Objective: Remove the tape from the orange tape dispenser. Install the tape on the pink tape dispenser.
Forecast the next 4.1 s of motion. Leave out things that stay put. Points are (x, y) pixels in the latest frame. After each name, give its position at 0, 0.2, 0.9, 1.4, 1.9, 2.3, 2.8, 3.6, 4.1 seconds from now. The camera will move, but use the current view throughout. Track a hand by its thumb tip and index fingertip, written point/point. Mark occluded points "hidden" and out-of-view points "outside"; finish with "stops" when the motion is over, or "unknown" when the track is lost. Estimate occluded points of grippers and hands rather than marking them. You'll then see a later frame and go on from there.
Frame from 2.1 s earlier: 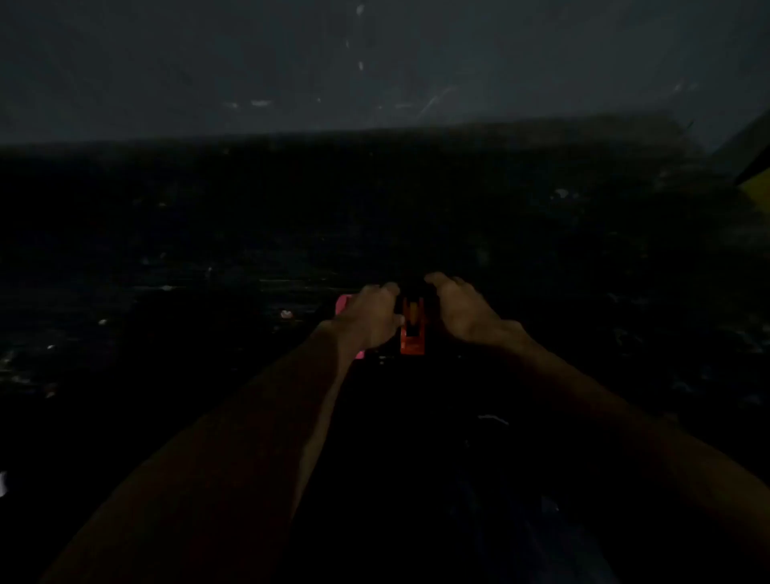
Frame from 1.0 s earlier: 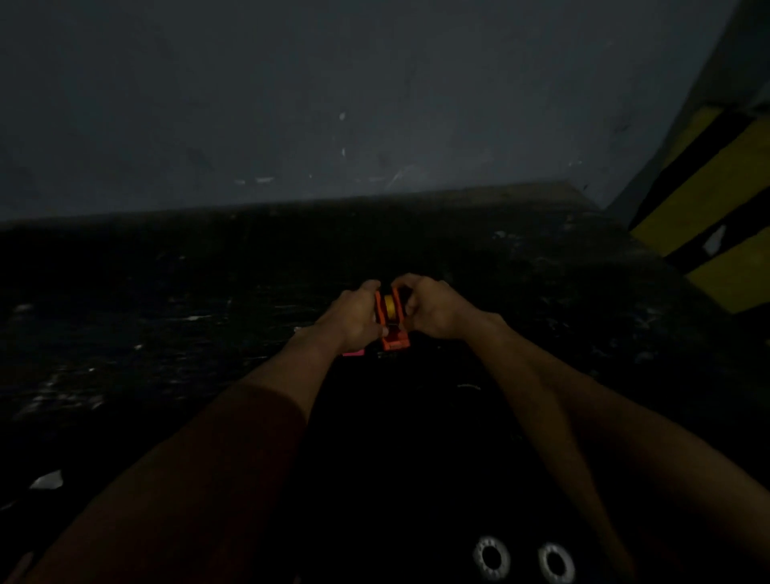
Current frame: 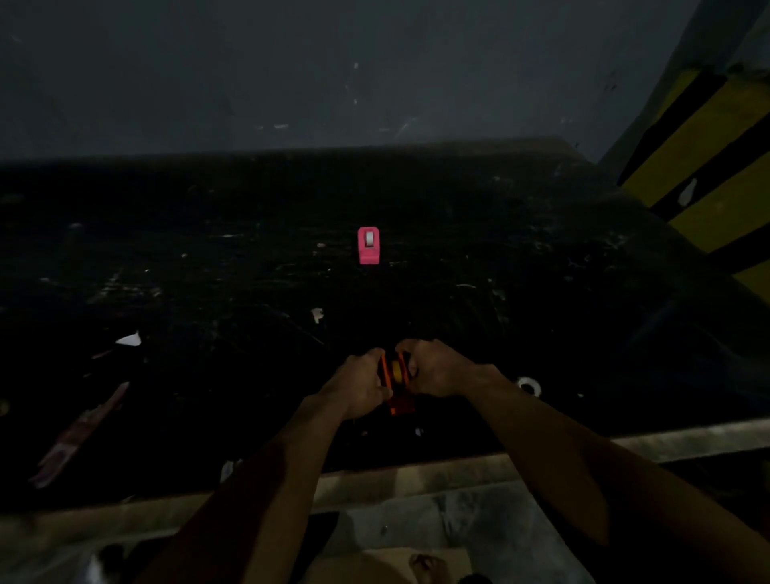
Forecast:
orange tape dispenser side cover: (387, 380) (396, 384) (376, 396) (371, 410) stops
yellow tape roll: (397, 371) (405, 376) (403, 377) (406, 378) (404, 378) (372, 374) (397, 372) (454, 375) (496, 385)
clear tape roll: hidden hidden hidden hidden hidden hidden hidden (482, 380) (529, 356)
left hand: (390, 391)/(385, 361) (397, 397)/(395, 373) (374, 405)/(367, 377) (392, 381)/(387, 361) (401, 387)/(397, 366) (377, 384)/(366, 364) (398, 380)/(393, 361) (453, 390)/(446, 359) (492, 397)/(487, 372)
right hand: (406, 387)/(395, 355) (419, 393)/(403, 366) (421, 388)/(402, 360) (424, 389)/(405, 356) (422, 384)/(404, 354) (413, 390)/(402, 352) (453, 385)/(450, 341) (477, 385)/(477, 376) (534, 371)/(528, 358)

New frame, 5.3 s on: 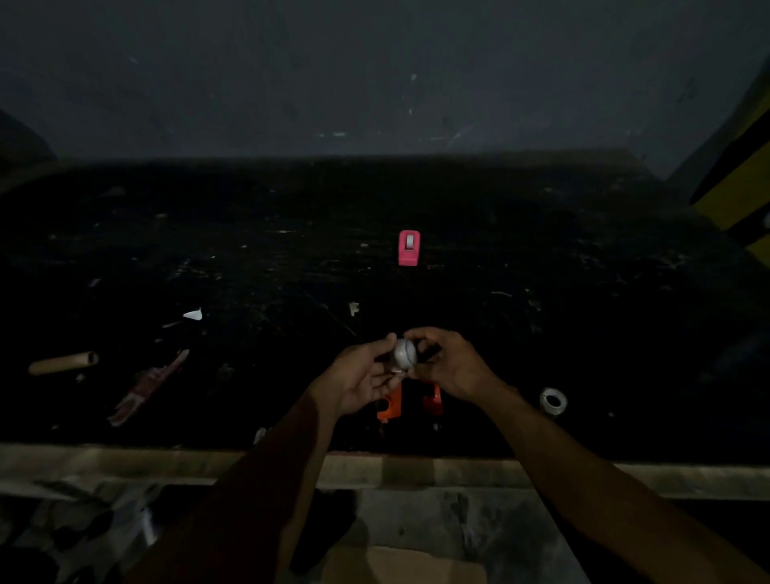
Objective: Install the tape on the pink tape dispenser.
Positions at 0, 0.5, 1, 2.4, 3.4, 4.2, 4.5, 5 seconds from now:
orange tape dispenser body: (434, 402) (434, 402) (428, 383) (387, 334) (450, 347) (437, 364) (438, 363) (445, 336)
orange tape dispenser side cover: (390, 403) (390, 403) (390, 403) (390, 403) (390, 403) (396, 377) (381, 354) (395, 335)
clear tape roll: (405, 353) (401, 358) (391, 363) (375, 322) (443, 333) (430, 353) (431, 351) (439, 324)
left hand: (399, 338)/(407, 348) (405, 347)/(404, 338) (392, 350)/(392, 344) (372, 313)/(382, 309) (399, 332)/(397, 326) (408, 394)/(383, 368) (384, 358)/(368, 355) (399, 325)/(402, 322)
right hand: (411, 373)/(405, 338) (434, 385)/(432, 349) (424, 388)/(420, 362) (390, 340)/(393, 288) (452, 356)/(444, 312) (441, 373)/(430, 335) (443, 370)/(432, 334) (448, 345)/(437, 306)

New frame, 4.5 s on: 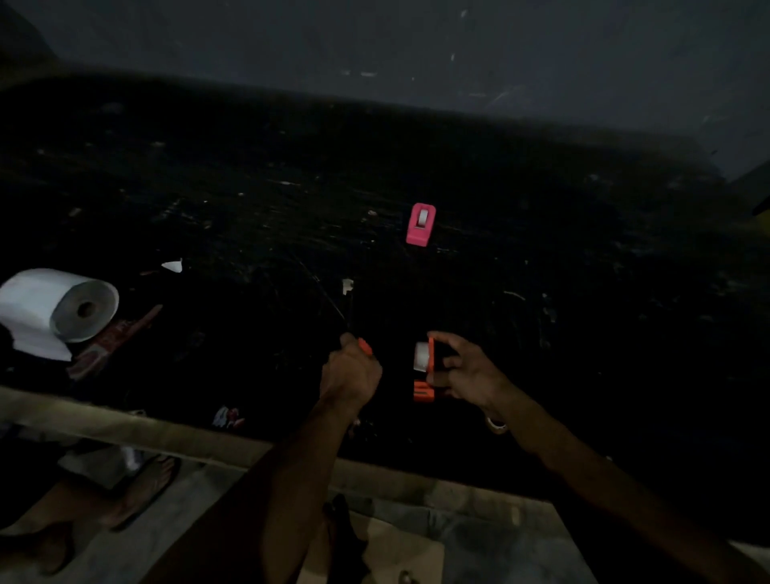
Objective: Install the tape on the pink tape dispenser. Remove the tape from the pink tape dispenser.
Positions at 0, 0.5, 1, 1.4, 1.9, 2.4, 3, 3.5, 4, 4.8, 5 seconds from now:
orange tape dispenser body: (426, 372) (437, 348) (435, 333) (383, 322) (343, 315) (329, 307) (347, 320) (347, 327) (386, 312) (475, 243) (483, 216)
orange tape dispenser side cover: (365, 350) (377, 341) (394, 326) (353, 315) (320, 310) (305, 304) (321, 315) (323, 322) (365, 306) (466, 237) (475, 209)
clear tape roll: (421, 356) (434, 330) (433, 309) (385, 299) (350, 292) (337, 283) (356, 295) (357, 303) (392, 291) (475, 231) (483, 206)
left hand: (367, 354)/(352, 346) (387, 327)/(390, 324) (398, 317)/(400, 286) (366, 305)/(376, 276) (333, 295)/(345, 272) (316, 321)/(342, 278) (330, 336)/(361, 290) (334, 344)/(361, 301) (374, 326)/(395, 288) (466, 255)/(465, 204) (473, 230)/(472, 186)
right hand: (430, 381)/(426, 336) (439, 357)/(436, 308) (435, 337)/(440, 285) (387, 328)/(398, 277) (348, 325)/(366, 273) (339, 316)/(357, 265) (354, 332)/(379, 273) (352, 337)/(383, 281) (391, 317)/(416, 266) (484, 256)/(482, 220) (492, 229)/(487, 202)

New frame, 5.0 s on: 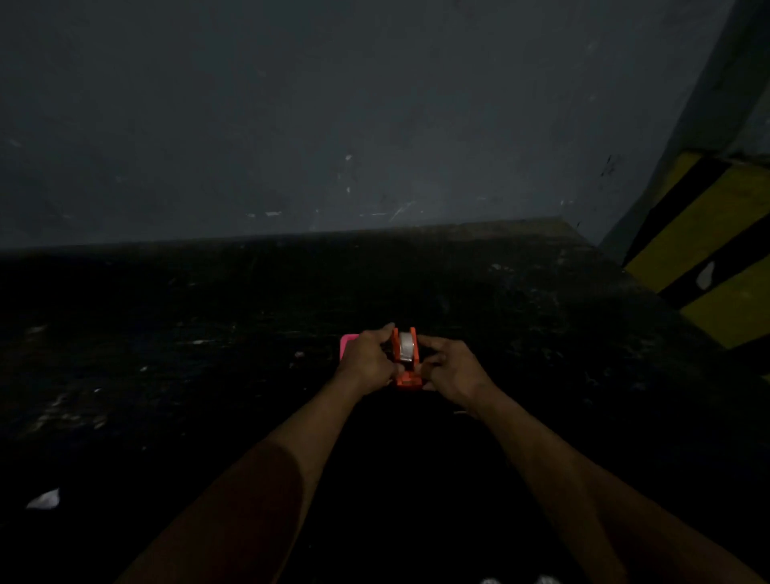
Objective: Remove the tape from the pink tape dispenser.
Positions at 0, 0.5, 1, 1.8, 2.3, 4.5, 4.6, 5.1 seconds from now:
orange tape dispenser body: (408, 359) (397, 340) (394, 349) stops
orange tape dispenser side cover: (397, 356) (390, 338) (387, 347) stops
clear tape roll: (405, 346) (395, 331) (394, 338) stops
left hand: (402, 374)/(390, 324) (390, 345)/(384, 314) (386, 350)/(387, 332) (383, 348)/(386, 332) (391, 356)/(382, 329) (386, 348)/(378, 329) (386, 348)/(377, 328) (357, 336)/(358, 320)
right hand: (420, 370)/(408, 340) (401, 340)/(399, 325) (392, 352)/(395, 328) (394, 336)/(388, 334) (402, 372)/(394, 360) (388, 335)/(386, 339) (387, 334)/(386, 339) (396, 357)/(403, 329)

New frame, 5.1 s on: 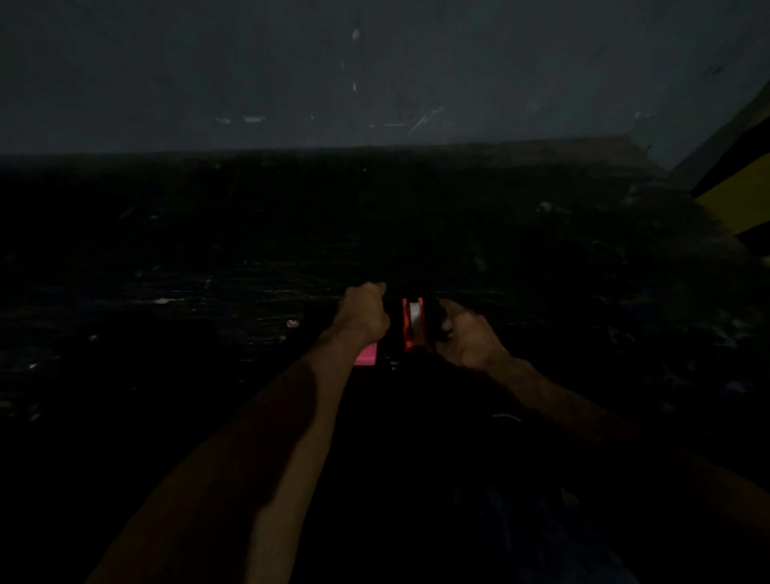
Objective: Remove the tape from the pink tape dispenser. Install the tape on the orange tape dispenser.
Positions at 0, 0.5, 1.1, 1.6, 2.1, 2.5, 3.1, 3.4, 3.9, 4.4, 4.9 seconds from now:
pink tape dispenser: (366, 352) (366, 352) (358, 323) (397, 407) outside outside outside outside outside outside outside
thin white tape roll: (363, 321) (363, 321) (363, 312) (398, 364) outside outside outside outside outside outside outside
left hand: (379, 313)/(379, 287) (340, 318)/(332, 293) (350, 320)/(352, 308) (380, 383)/(373, 332) outside outside outside outside outside outside outside
right hand: (430, 344)/(439, 303) (376, 319)/(380, 300) (370, 318)/(372, 306) (419, 390)/(414, 330) outside outside outside outside outside outside outside

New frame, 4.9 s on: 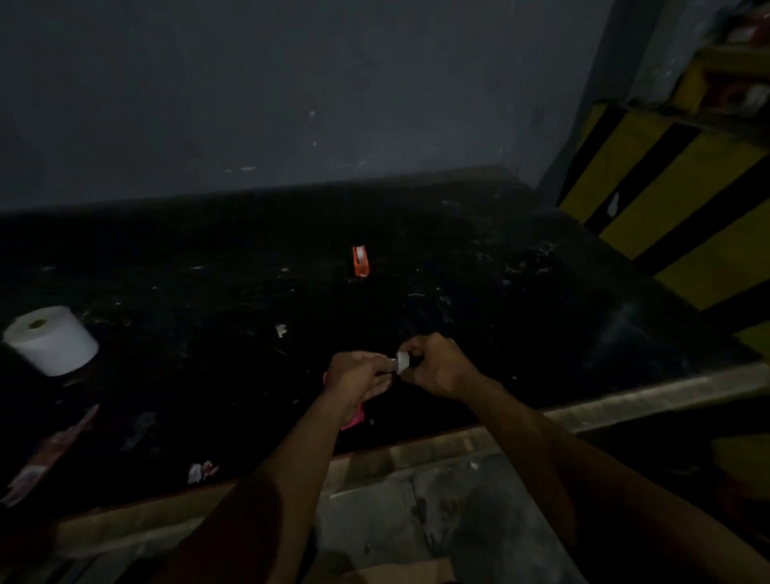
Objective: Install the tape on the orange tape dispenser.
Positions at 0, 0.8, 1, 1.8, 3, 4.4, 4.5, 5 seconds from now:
clear tape roll: (465, 371) (465, 371) (458, 363) (425, 329) (271, 371) (293, 361) (298, 362) (319, 346)
thin white tape roll: (403, 362) (399, 385) stops
small tape spindle: (393, 364) (373, 353) (381, 348) (388, 337) (271, 368) (294, 360) (298, 361) (318, 348)
left hand: (392, 362)/(391, 361) (372, 349)/(370, 349) (379, 344)/(378, 343) (385, 334)/(388, 329) (270, 374)/(271, 359) (290, 370)/(289, 357) (295, 369)/(295, 357) (316, 358)/(313, 346)
right hand: (401, 368)/(398, 359) (399, 383)/(398, 369) (413, 367)/(411, 346) (417, 329)/(419, 325) (283, 380)/(277, 347) (312, 371)/(298, 345) (315, 372)/(303, 345) (332, 357)/(320, 338)

